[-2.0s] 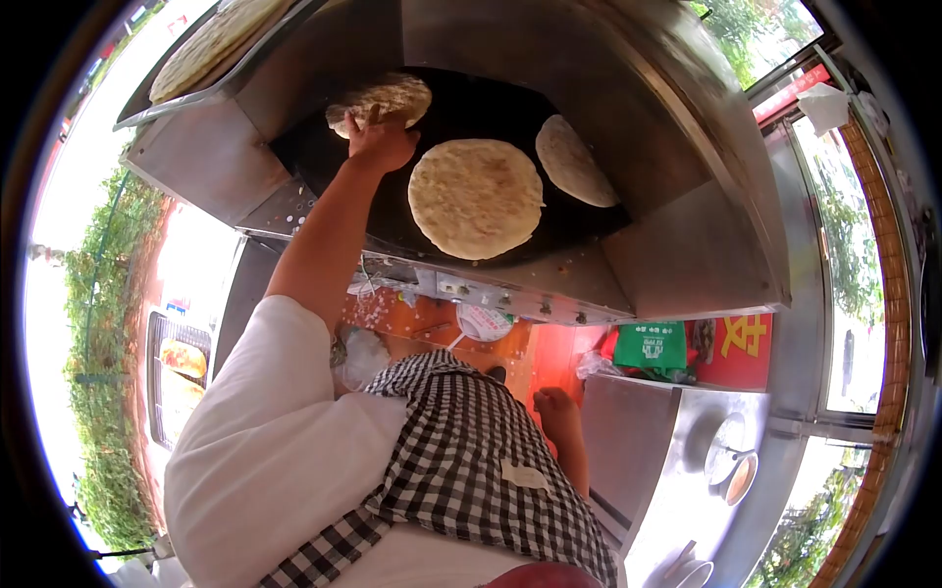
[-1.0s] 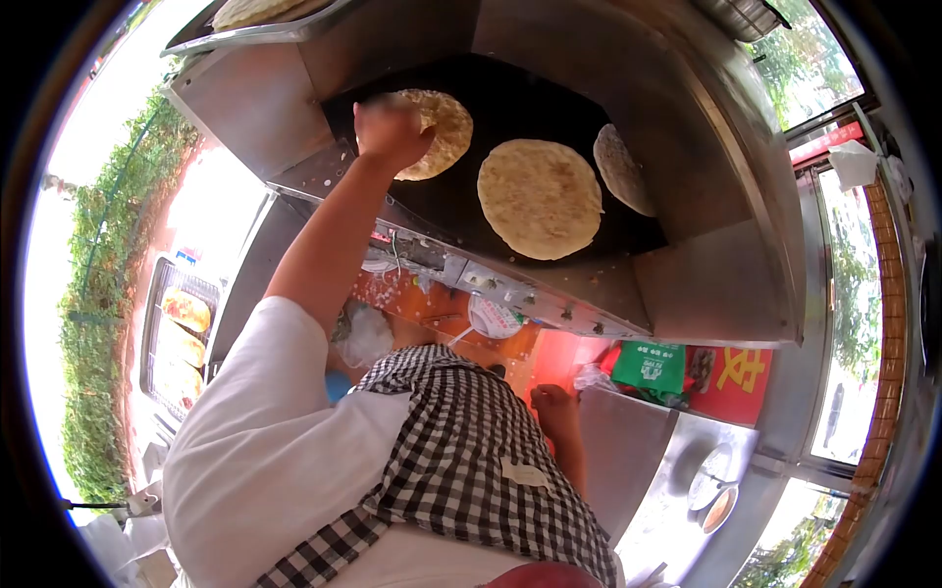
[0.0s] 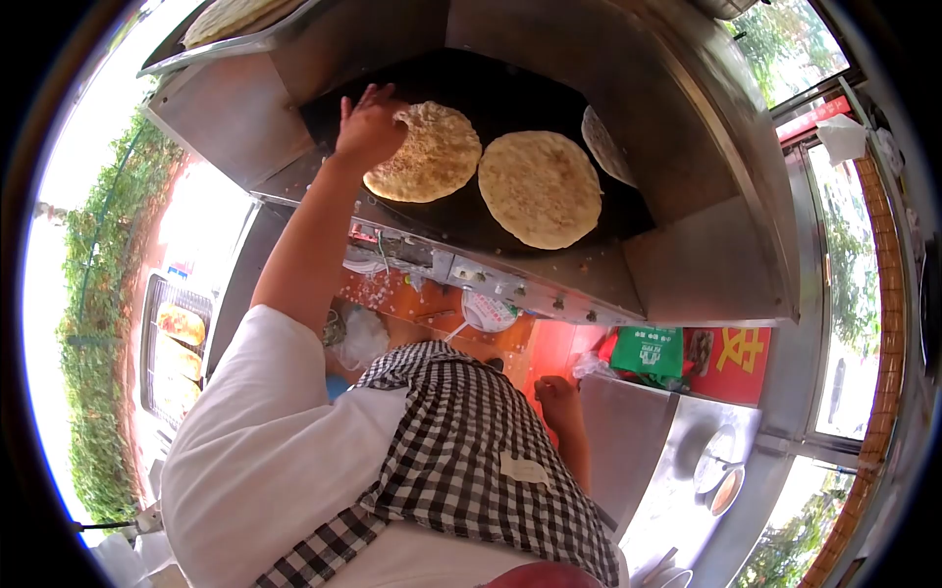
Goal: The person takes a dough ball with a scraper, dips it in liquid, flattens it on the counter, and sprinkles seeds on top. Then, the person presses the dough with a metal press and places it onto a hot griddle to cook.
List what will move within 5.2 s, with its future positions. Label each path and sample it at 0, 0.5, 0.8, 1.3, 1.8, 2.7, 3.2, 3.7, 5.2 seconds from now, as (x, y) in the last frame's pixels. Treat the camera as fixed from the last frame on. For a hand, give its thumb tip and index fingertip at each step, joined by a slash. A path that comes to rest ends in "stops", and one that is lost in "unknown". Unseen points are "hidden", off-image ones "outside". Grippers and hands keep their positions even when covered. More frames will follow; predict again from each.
round golden flatbread: (421, 151) (430, 156) (438, 159) (446, 164) (447, 167) (471, 174) (480, 179) (488, 180) (552, 197)
left hand: (398, 126)/(405, 106) (388, 136)/(384, 121) (435, 161)/(420, 129) (450, 161)/(452, 126) (567, 219)/(572, 180) (469, 188)/(460, 153) (482, 182)/(480, 153) (478, 181)/(479, 147) (427, 252)/(425, 232)
right hand: (537, 383)/(543, 382) (534, 383)/(540, 381) (535, 386)/(540, 384) (531, 399)/(536, 398) (532, 402)/(537, 401) (545, 392)/(549, 392) (537, 388)/(542, 388) (530, 390)/(535, 389) (561, 416)/(559, 422)

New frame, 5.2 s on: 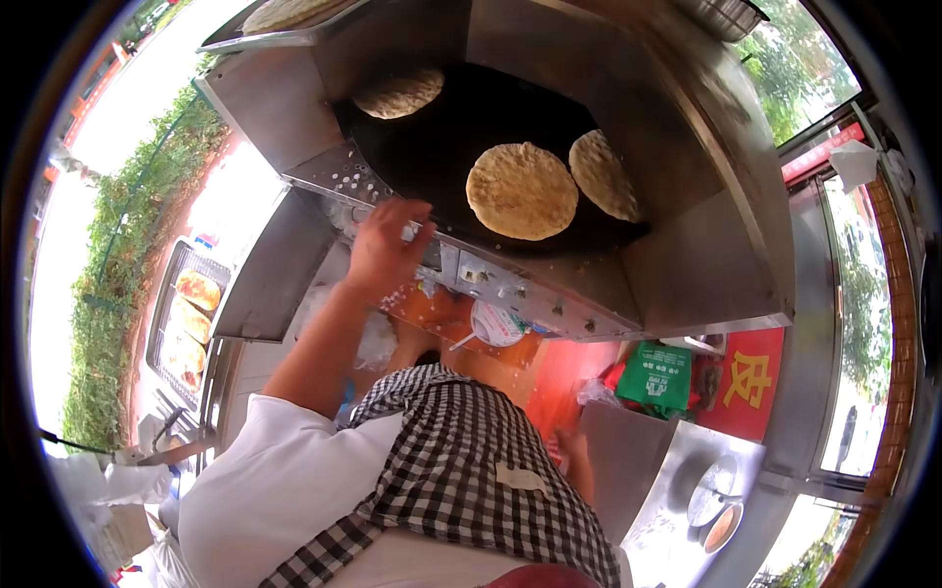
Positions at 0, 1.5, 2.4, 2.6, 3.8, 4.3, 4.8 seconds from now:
round pale flatbread with brown spots: (399, 93) (399, 93) (391, 107) (415, 125) (510, 172) stops
left hand: (425, 228)/(424, 210) (416, 304)/(415, 281) (440, 112)/(426, 98) (452, 143)/(450, 136) (417, 169)/(415, 157) (418, 204)/(415, 188) (407, 225)/(405, 205)
right hand: (553, 426)/(551, 434) (548, 428)/(545, 430) (529, 444)/(527, 446) (525, 446)/(523, 448) (525, 460)/(520, 463) (541, 438)/(539, 441) (536, 446)/(534, 450)

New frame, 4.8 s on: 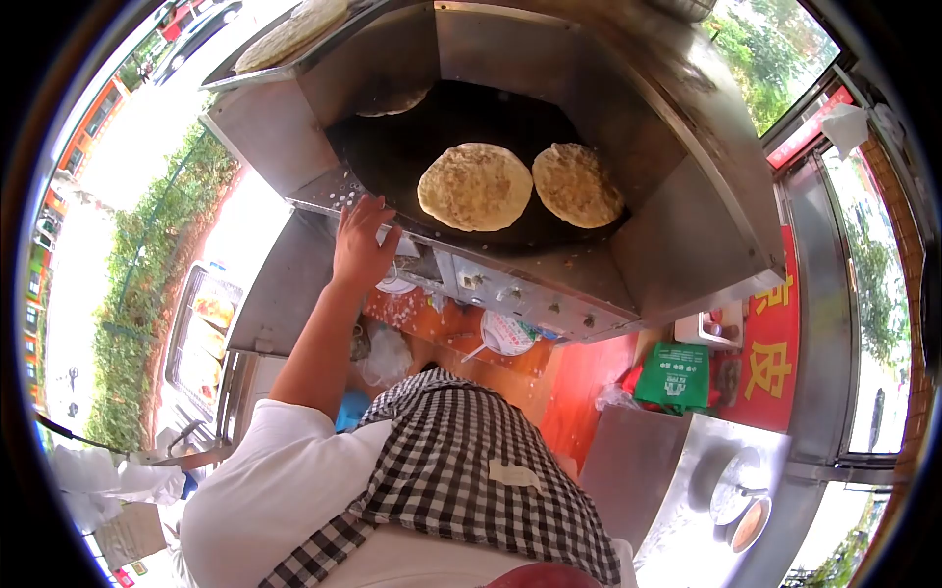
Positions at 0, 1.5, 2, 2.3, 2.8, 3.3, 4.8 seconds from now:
round flatbread with browned patches: (393, 103) (393, 103) (377, 108) (395, 123) (415, 149) (433, 170) (453, 192)
left hand: (394, 231)/(390, 212) (433, 136)/(418, 116) (437, 118)/(419, 107) (413, 154)/(409, 151) (418, 164)/(415, 135) (413, 162)/(410, 139) (404, 262)/(398, 239)
right hand: (547, 449)/(545, 454) (535, 456)/(534, 455) (529, 456)/(526, 458) (530, 455)/(526, 457) (537, 432)/(537, 435) (534, 464)/(529, 467) (571, 466)/(563, 471)

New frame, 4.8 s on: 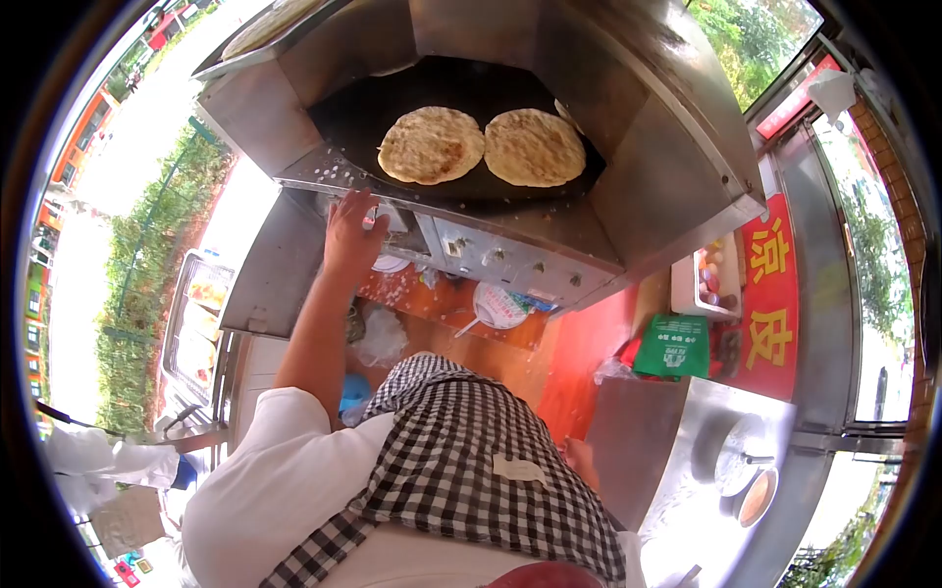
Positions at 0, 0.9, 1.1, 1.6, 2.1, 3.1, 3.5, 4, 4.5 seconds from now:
left hand: (382, 220)/(376, 199) (411, 198)/(409, 167) (392, 199)/(387, 168) (353, 229)/(348, 205) (339, 232)/(334, 208) (348, 247)/(346, 224) (334, 311)/(326, 289) (356, 431)/(347, 422) (338, 499)/(338, 496)
right hand: (566, 434)/(559, 440) (540, 400)/(534, 404) (536, 401)/(530, 405) (526, 413)/(521, 416) (523, 435)/(520, 436) (509, 455)/(504, 456) (546, 435)/(544, 441) (548, 443)/(546, 447) (466, 446)/(467, 451)

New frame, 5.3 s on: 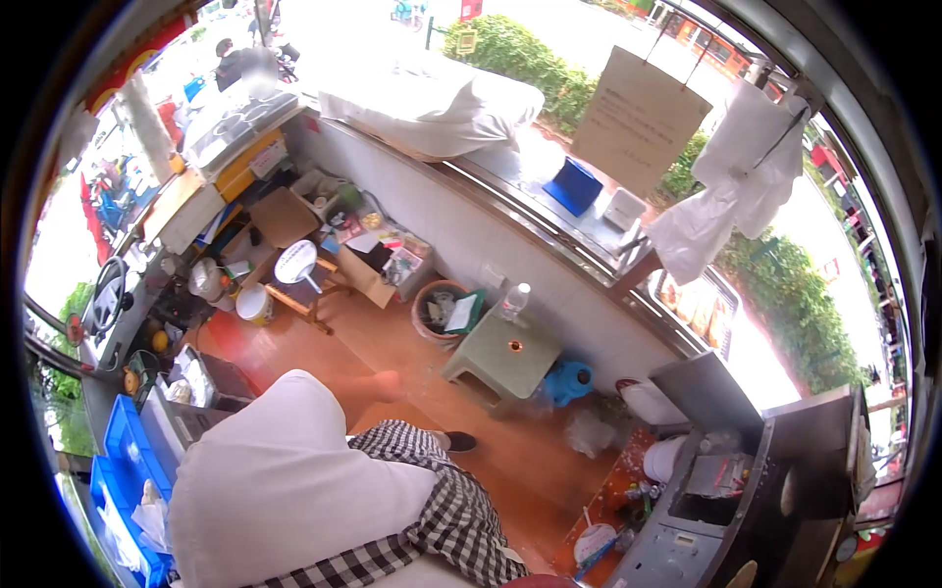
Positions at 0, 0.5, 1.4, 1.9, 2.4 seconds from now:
left hand: (406, 395)/(398, 393) (379, 402)/(370, 396) (373, 347)/(367, 345) (478, 398)/(478, 392) (463, 391)/(460, 387)
right hand: (529, 488)/(524, 491) (516, 483)/(510, 487) (435, 533)/(427, 535) (403, 558)/(397, 555) (417, 567)/(410, 563)

